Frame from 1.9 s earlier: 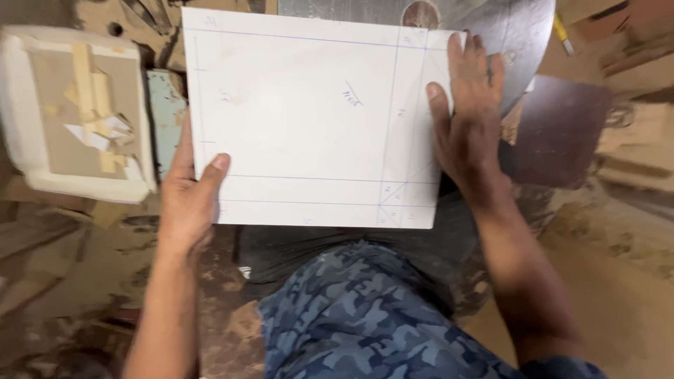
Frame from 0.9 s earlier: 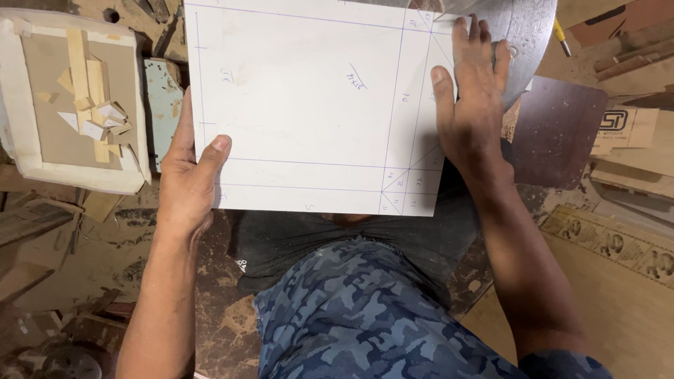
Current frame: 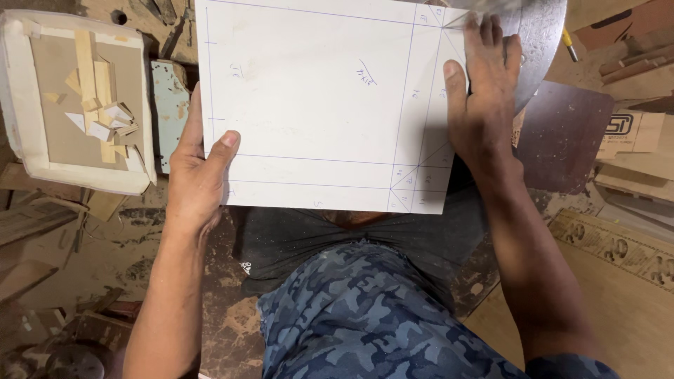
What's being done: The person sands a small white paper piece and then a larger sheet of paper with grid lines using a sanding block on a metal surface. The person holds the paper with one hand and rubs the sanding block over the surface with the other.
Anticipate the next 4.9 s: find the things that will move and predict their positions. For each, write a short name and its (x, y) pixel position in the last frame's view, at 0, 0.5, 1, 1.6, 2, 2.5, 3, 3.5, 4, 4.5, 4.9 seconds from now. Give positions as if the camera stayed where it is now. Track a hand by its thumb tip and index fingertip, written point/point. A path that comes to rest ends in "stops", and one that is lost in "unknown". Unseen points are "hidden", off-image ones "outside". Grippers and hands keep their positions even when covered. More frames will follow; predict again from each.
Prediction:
white board with blue grid lines: (329, 101) (330, 98) (327, 92) (328, 88) (329, 83) (331, 77) (332, 69) (332, 68) (332, 64) (335, 55) (334, 48)
left hand: (236, 133)/(207, 87) (237, 129)/(207, 83) (234, 123)/(206, 76) (233, 119)/(205, 73) (233, 117)/(204, 69) (234, 119)/(202, 72) (231, 106)/(202, 57) (232, 105)/(205, 59) (231, 103)/(202, 57) (231, 94)/(203, 49) (232, 93)/(201, 44)
right hand: (454, 67)/(476, 19) (455, 63)/(469, 21) (454, 58)/(472, 14) (458, 53)/(471, 12) (457, 51)/(472, 3) (459, 50)/(470, 8) (457, 40)/(464, 12) (463, 39)/(465, 22) (462, 30)/outside (459, 25)/(473, 3) (471, 15)/outside

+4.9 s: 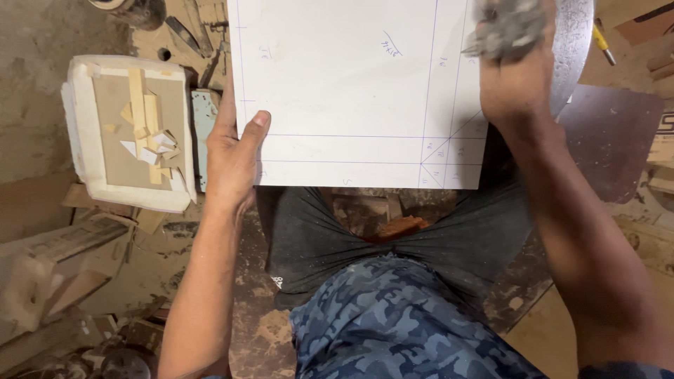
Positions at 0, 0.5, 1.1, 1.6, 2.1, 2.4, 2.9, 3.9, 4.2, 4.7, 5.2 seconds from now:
white board with blue grid lines: (360, 69) (356, 66) (360, 58) (361, 57) (362, 51) (360, 49) (359, 49) (363, 53) (363, 49) (364, 47) (367, 43)
left hand: (267, 114)/(240, 71) (264, 108)/(238, 64) (266, 103)/(238, 59) (268, 97)/(242, 52) (268, 93)/(242, 47) (268, 91)/(243, 45) (352, 130)/(339, 66) (422, 172)/(439, 101) (422, 170)/(439, 99) (423, 166)/(440, 96) (426, 162)/(442, 93)
right hand: (492, 32)/outside (485, 35)/(493, 15) (494, 21)/outside (500, 37)/outside (545, 15)/(525, 4) (520, 44)/(525, 17) (547, 17)/(517, 10) (495, 57)/(495, 33) (494, 56)/(495, 34) (497, 55)/(501, 31) (496, 54)/(510, 19)

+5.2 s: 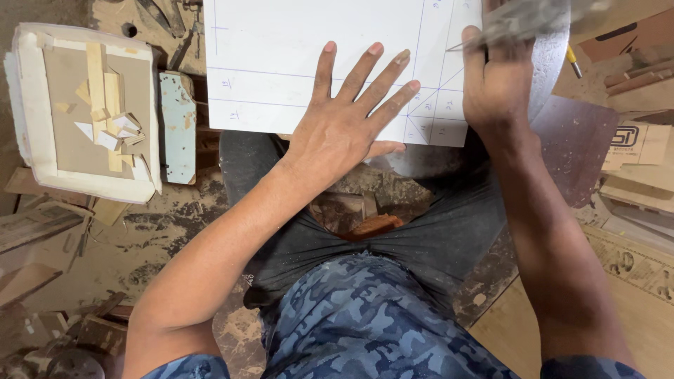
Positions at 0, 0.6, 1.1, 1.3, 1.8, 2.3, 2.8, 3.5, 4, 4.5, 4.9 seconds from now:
white board with blue grid lines: (341, 27) (338, 22) (335, 17) (335, 18) (337, 14) (340, 9) (341, 5) outside (346, 2) outside outside
left hand: (401, 155)/(418, 83) (399, 151)/(416, 79) (398, 148)/(415, 74) (399, 147)/(417, 72) (400, 142)/(420, 67) (401, 138)/(422, 63) (402, 136)/(423, 59) (407, 130)/(423, 50) (404, 124)/(422, 48) stops
right hand: (472, 44)/(486, 8) (474, 37)/outside (473, 37)/(479, 17) (471, 25)/(472, 30) (517, 17)/outside (523, 22)/(494, 15) (513, 30)/(512, 11) (462, 46)/(475, 21) (466, 41)/(472, 33) (466, 43)/(488, 16) (467, 50)/(476, 37)

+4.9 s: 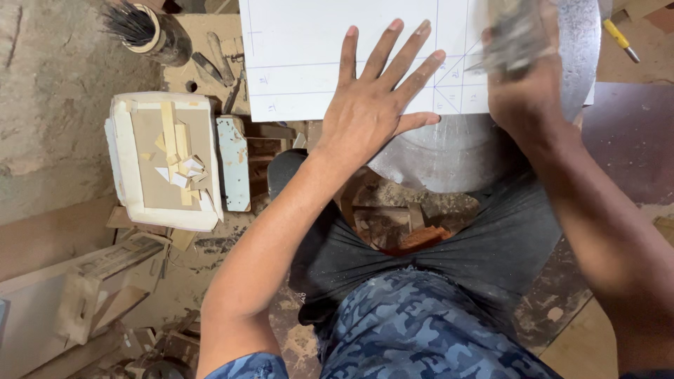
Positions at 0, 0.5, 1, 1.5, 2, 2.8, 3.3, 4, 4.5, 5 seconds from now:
white board with blue grid lines: (366, 23) (369, 11) (371, 9) (370, 4) (368, 6) (368, 2) (367, 5) (347, 55) (385, 209) (429, 208)
narrow white offcut strip: hidden hidden hidden hidden hidden hidden hidden (569, 77) (603, 172) (603, 172)
left hand: (436, 127)/(443, 54) (438, 121)/(443, 46) (439, 120)/(444, 44) (439, 116)/(448, 38) (439, 112)/(448, 33) (441, 107)/(446, 28) (441, 107)/(449, 28) (426, 168)/(430, 83) (398, 280)/(448, 255) (444, 284)/(488, 258)
right hand: (496, 51)/(503, 37) (491, 36)/(500, 24) (495, 29)/(506, 20) (509, 28)/outside (498, 34)/(503, 19) (494, 22)/(504, 8) (502, 21)/outside (578, 77)/(601, 47) (526, 159)/(540, 145) (523, 164)/(541, 125)

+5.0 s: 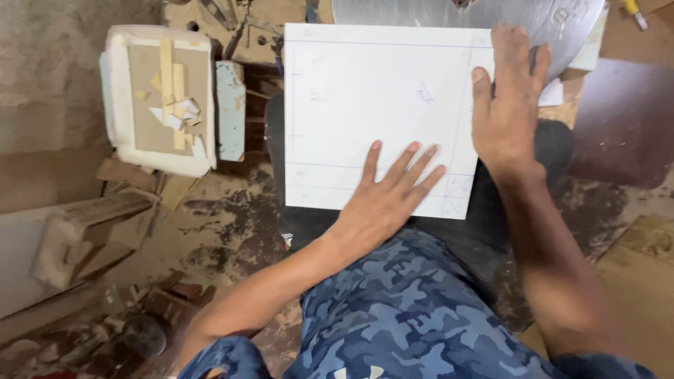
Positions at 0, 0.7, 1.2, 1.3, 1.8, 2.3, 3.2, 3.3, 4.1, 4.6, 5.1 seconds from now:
white board with blue grid lines: (384, 118) (336, 71) (319, 21) (319, 18) (320, 17) (319, 12) (321, 8) (320, 8) (320, 7) stops
left hand: (398, 196)/(438, 162) (254, 134)/(314, 85) (417, 85)/(433, 28) (415, 80)/(436, 21) (431, 57)/(440, 3) (433, 56)/(443, 3) (435, 55)/(444, 1) (435, 54)/(443, 2) (435, 51)/outside (434, 49)/outside (437, 44)/outside
right hand: (473, 69)/(489, 27) (460, 78)/(460, 53) (474, 24)/(467, 21) (469, 20)/(463, 19) (468, 10)/(463, 14) (469, 9)/(463, 8) (472, 7)/(464, 4) (475, 8)/(467, 4) (472, 3)/(465, 3) outside outside

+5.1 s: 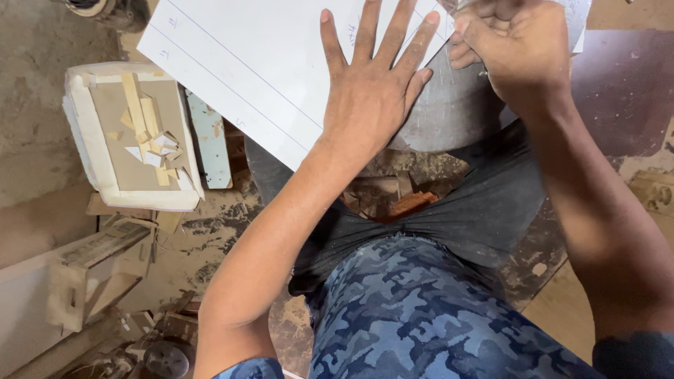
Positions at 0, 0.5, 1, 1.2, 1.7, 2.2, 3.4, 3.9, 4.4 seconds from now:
white board with blue grid lines: (295, 37) (289, 33) (283, 28) (282, 29) (280, 29) (280, 29) (286, 31) (307, 108) (319, 107)
left hand: (432, 71)/(437, 15) (431, 67)/(435, 9) (430, 64)/(437, 7) (429, 63)/(436, 8) (428, 60)/(435, 5) (430, 55)/outside (427, 55)/outside (437, 124)/(406, 69) (429, 117)/(420, 79)
right hand: (465, 18)/(460, 14) (467, 21)/(460, 19) (468, 19)/(461, 14) (467, 18)/(460, 16) (468, 22)/(458, 16) (466, 23)/(456, 16) (492, 19)/(490, 12) (491, 76)/(486, 55) (527, 4)/outside

